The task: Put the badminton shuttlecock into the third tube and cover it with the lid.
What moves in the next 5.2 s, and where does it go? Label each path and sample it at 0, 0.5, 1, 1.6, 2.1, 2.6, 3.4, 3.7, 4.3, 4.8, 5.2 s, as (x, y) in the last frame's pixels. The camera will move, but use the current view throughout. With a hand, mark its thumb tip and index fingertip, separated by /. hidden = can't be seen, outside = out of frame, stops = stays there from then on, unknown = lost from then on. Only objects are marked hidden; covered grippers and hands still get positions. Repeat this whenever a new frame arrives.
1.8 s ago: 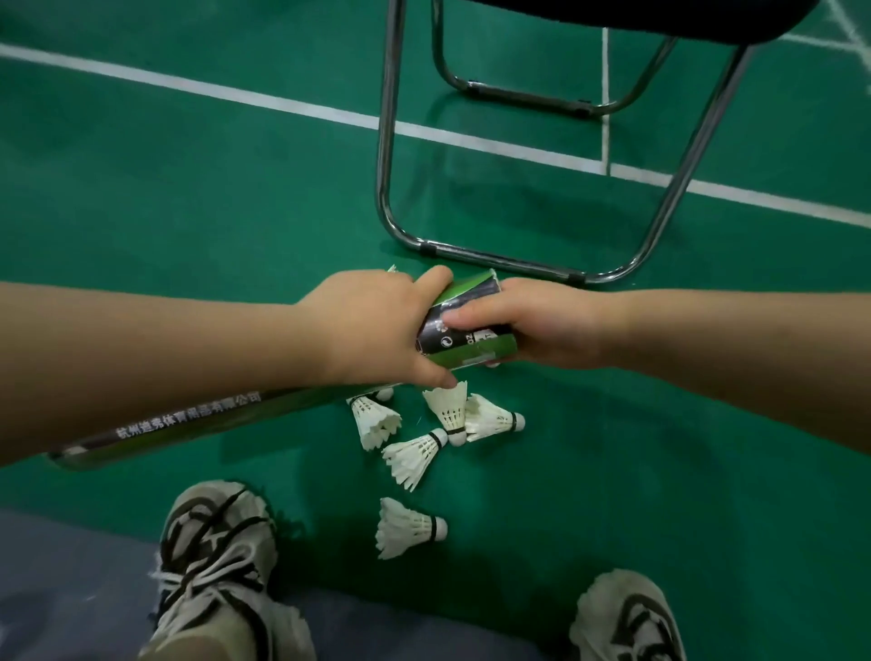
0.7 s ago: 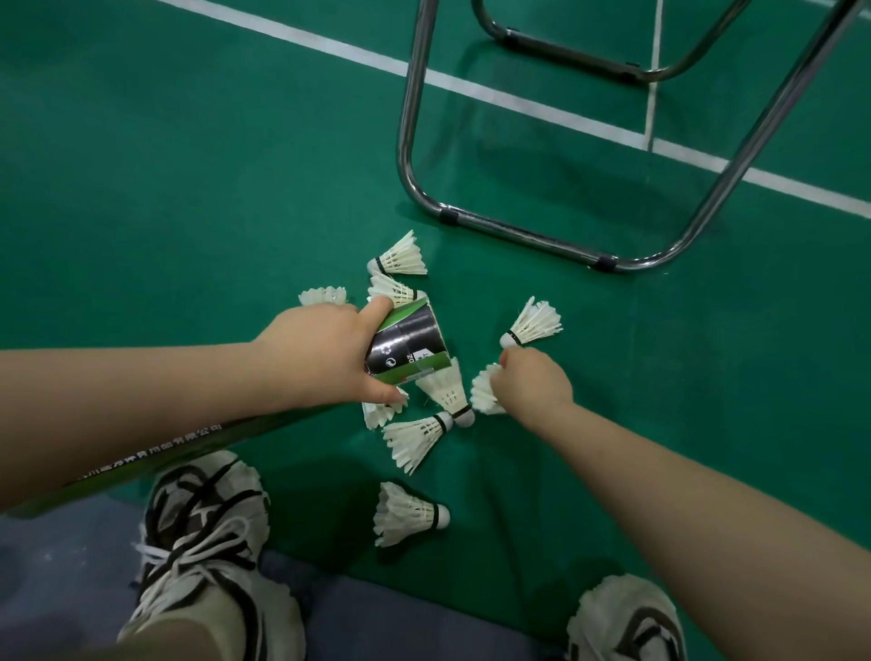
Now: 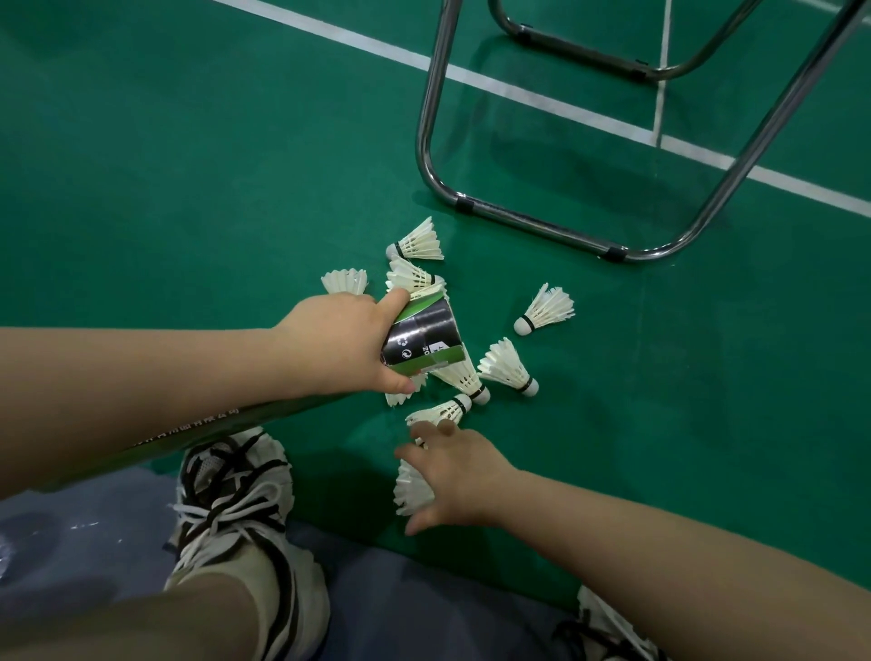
green and black shuttlecock tube: (265, 410) (235, 420) (197, 413) (201, 429) (223, 437) (242, 433) (294, 361) (337, 263) outside outside outside
white feather shuttlecock: hidden hidden hidden hidden (387, 326) (380, 325) (437, 323) stops
white feather shuttlecock: (412, 491) (433, 459) (449, 430) (465, 398) stops
left hand: (417, 384)/(393, 310) (398, 382)/(375, 297) (364, 355)/(333, 279) (364, 371)/(338, 306) (363, 402)/(352, 337) (368, 407)/(360, 341) (433, 324)/(408, 264) (495, 209)/(458, 147) outside outside outside
right hand: (406, 524)/(399, 446) (419, 434)/(436, 426) (422, 376)/(423, 344) (462, 322)/(441, 304) (386, 294)/(395, 271) (380, 326)/(384, 287) (461, 262)/(443, 265) (507, 137)/(491, 147) outside outside outside

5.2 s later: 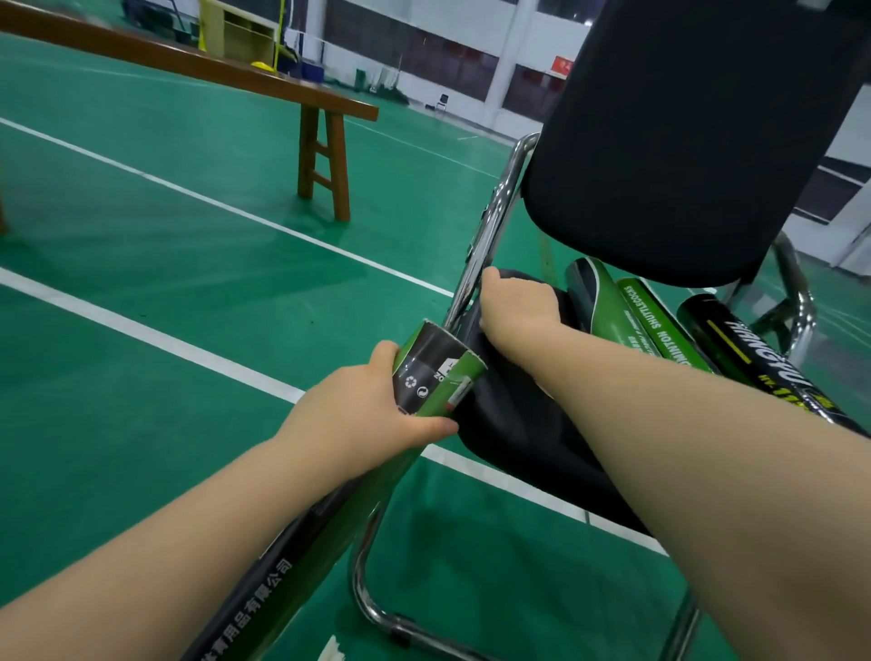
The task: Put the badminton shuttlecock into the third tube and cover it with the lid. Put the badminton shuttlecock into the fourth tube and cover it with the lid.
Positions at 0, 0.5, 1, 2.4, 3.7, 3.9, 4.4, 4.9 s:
green and black shuttlecock tube: (313, 532) outside outside outside outside outside outside (835, 525)
black Hangyu shuttlecock tube: (769, 368) (769, 368) (769, 368) (769, 368) (769, 368) (769, 368) (803, 415) (870, 432)
white plastic tube lid: (491, 320) (469, 385) outside outside outside outside (861, 554) outside
left hand: (462, 420)/(406, 364) (456, 559)/(382, 445) outside outside outside outside (776, 534)/(830, 476) outside
right hand: (498, 297)/(495, 282) (494, 329)/(462, 339) outside outside outside outside outside outside

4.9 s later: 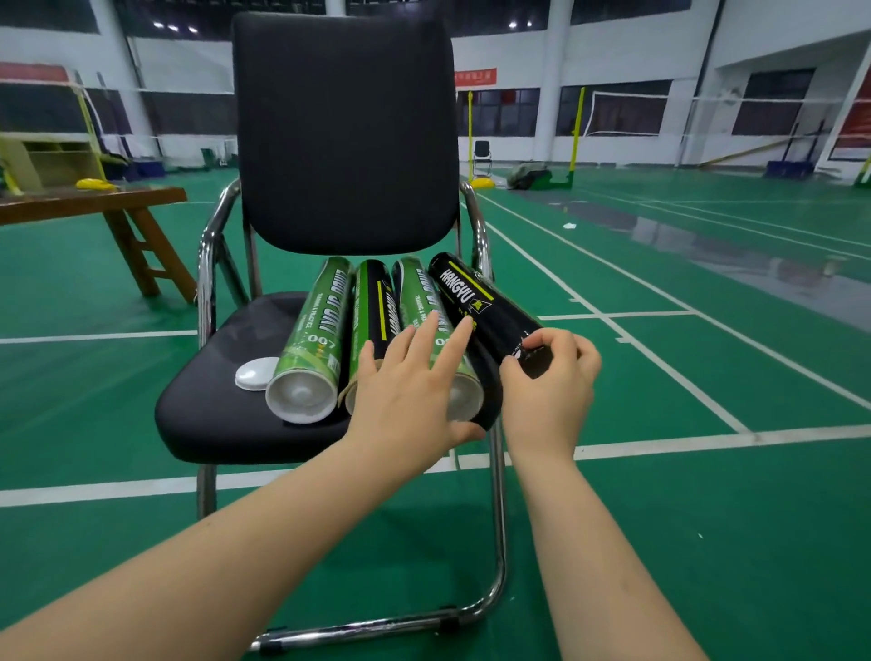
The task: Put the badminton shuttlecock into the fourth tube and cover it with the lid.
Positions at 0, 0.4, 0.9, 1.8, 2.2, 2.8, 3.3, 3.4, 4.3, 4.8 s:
black Hangyu shuttlecock tube: (490, 311) (445, 240) outside outside outside outside outside outside outside outside
left hand: (488, 416)/(469, 302) (508, 375)/(508, 210) (84, 431)/(60, 219) outside outside outside outside outside outside outside
right hand: (511, 354)/(522, 339) (499, 305)/(523, 280) outside outside outside outside outside outside outside outside

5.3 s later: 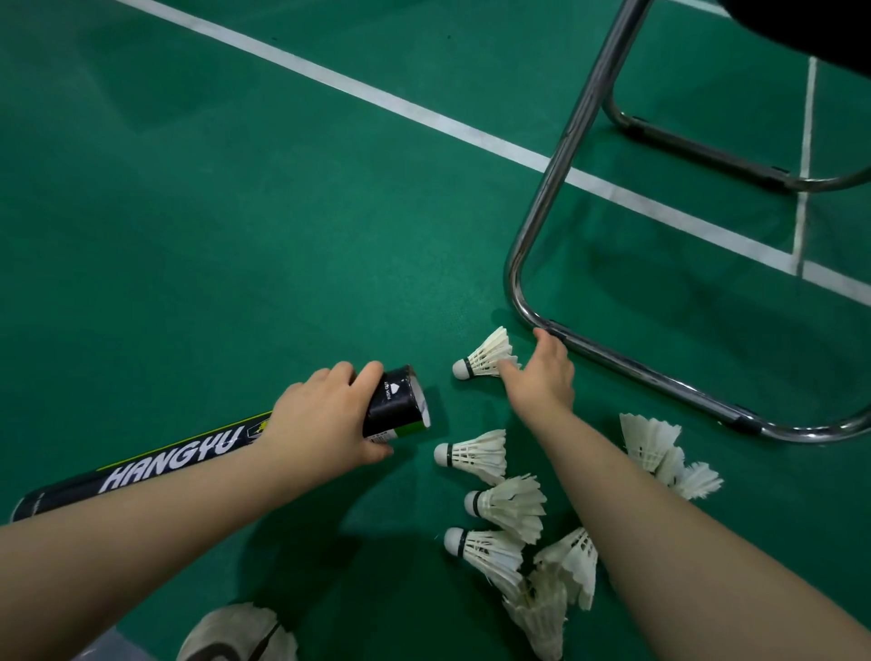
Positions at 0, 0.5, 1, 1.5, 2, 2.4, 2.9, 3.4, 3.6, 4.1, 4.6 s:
black Hangyu shuttlecock tube: (229, 450) (236, 440) (252, 446) (247, 452) (246, 455) (288, 453) (258, 470) (249, 473) (258, 472) (283, 478) (277, 496)
white feather shuttlecock: (486, 357) (465, 372) hidden hidden hidden hidden hidden hidden hidden hidden hidden
white feather shuttlecock: (474, 455) (474, 455) (474, 455) (475, 457) (503, 404) hidden hidden hidden hidden hidden hidden
white feather shuttlecock: (508, 506) (508, 506) (508, 506) (508, 506) (508, 506) (508, 506) (501, 467) (473, 424) (465, 428) hidden hidden
white feather shuttlecock: (486, 553) (486, 553) (486, 553) (486, 553) (486, 553) (486, 553) (486, 553) (486, 553) (486, 553) (486, 553) (523, 511)
left hand: (399, 435)/(380, 365) (402, 427)/(379, 361) (408, 471)/(405, 392) (415, 456)/(400, 384) (422, 445)/(404, 375) (466, 459)/(450, 377) (439, 470)/(422, 387) (435, 471)/(416, 390) (442, 477)/(420, 394) (468, 482)/(449, 398) (459, 509)/(444, 425)
right hand: (504, 355)/(536, 330) (483, 362)/(485, 388) (394, 410)/(383, 427) (492, 417)/(509, 436) (527, 389)/(522, 407) (476, 397)/(458, 436) (504, 437)/(523, 425) (481, 414)/(473, 431) (457, 414)/(439, 436) (520, 412)/(520, 450) (534, 485)/(543, 526)

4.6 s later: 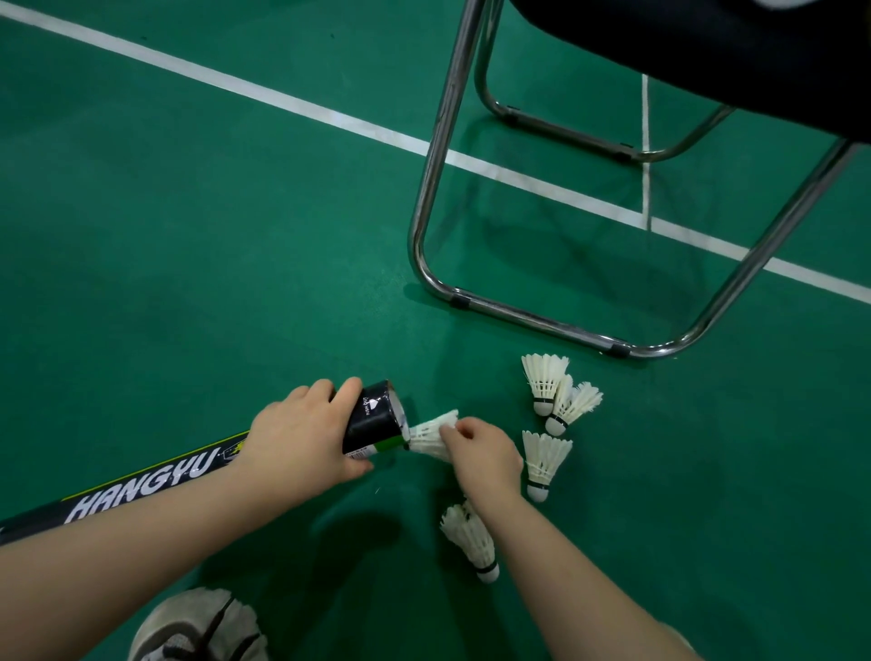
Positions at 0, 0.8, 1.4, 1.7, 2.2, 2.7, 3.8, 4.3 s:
black Hangyu shuttlecock tube: (204, 467) (227, 476) (233, 488) (241, 500) (258, 500) (263, 489) (280, 448) (298, 454)
white feather shuttlecock: (470, 540) (470, 540) (470, 540) (462, 524) (508, 465) (448, 447) hidden hidden
white feather shuttlecock: (497, 480) (497, 480) (497, 480) (497, 480) (497, 480) (497, 480) (518, 446) hidden
left hand: (380, 449)/(359, 382) (410, 473)/(395, 396) (417, 486)/(399, 401) (426, 503)/(409, 419) (437, 513)/(423, 429) (430, 508)/(421, 426) (433, 468)/(421, 392) (428, 522)/(431, 437)
right hand: (446, 422)/(456, 452) (397, 406)/(385, 442) (450, 503)/(450, 499) (449, 545)/(459, 524) (546, 464)/(552, 472) (459, 436)/(430, 445) (533, 446)/(542, 457) (480, 415)/(450, 453)

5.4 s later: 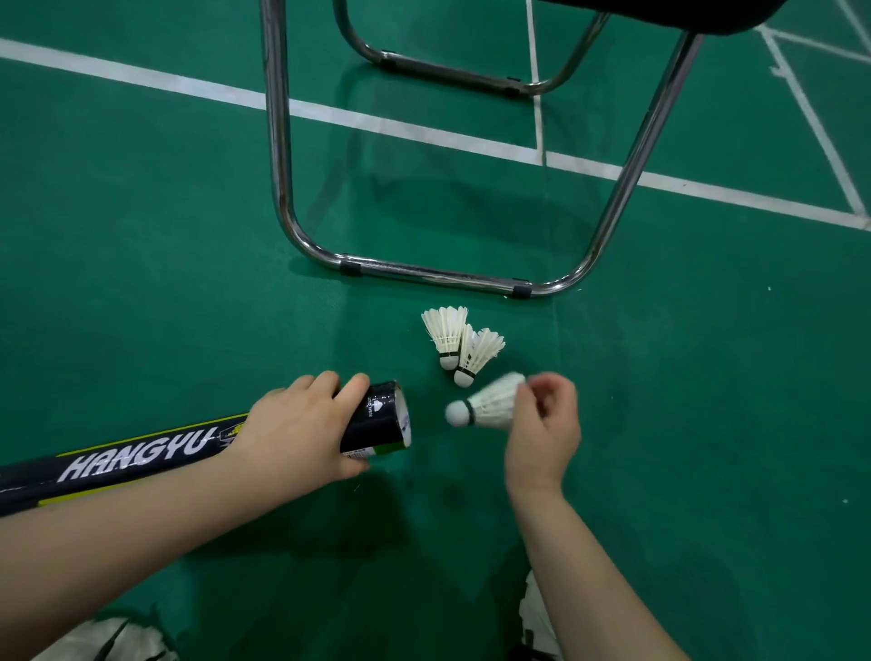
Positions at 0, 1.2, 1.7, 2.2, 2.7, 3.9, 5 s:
black Hangyu shuttlecock tube: (197, 447) (235, 387) (238, 380) (236, 382) (249, 377) (161, 386) (184, 18)
white feather shuttlecock: (478, 353) (475, 355) (493, 344) hidden hidden hidden hidden
left hand: (370, 461)/(358, 383) (408, 382)/(389, 311) (407, 372)/(386, 309) (405, 379)/(384, 316) (415, 369)/(393, 304) (381, 349)/(348, 265) outside
right hand: (522, 384)/(525, 380) (457, 294)/(456, 319) (501, 316)/(507, 342) (408, 320)/(392, 358) (492, 324)/(506, 325) (325, 353)/(318, 338) outside

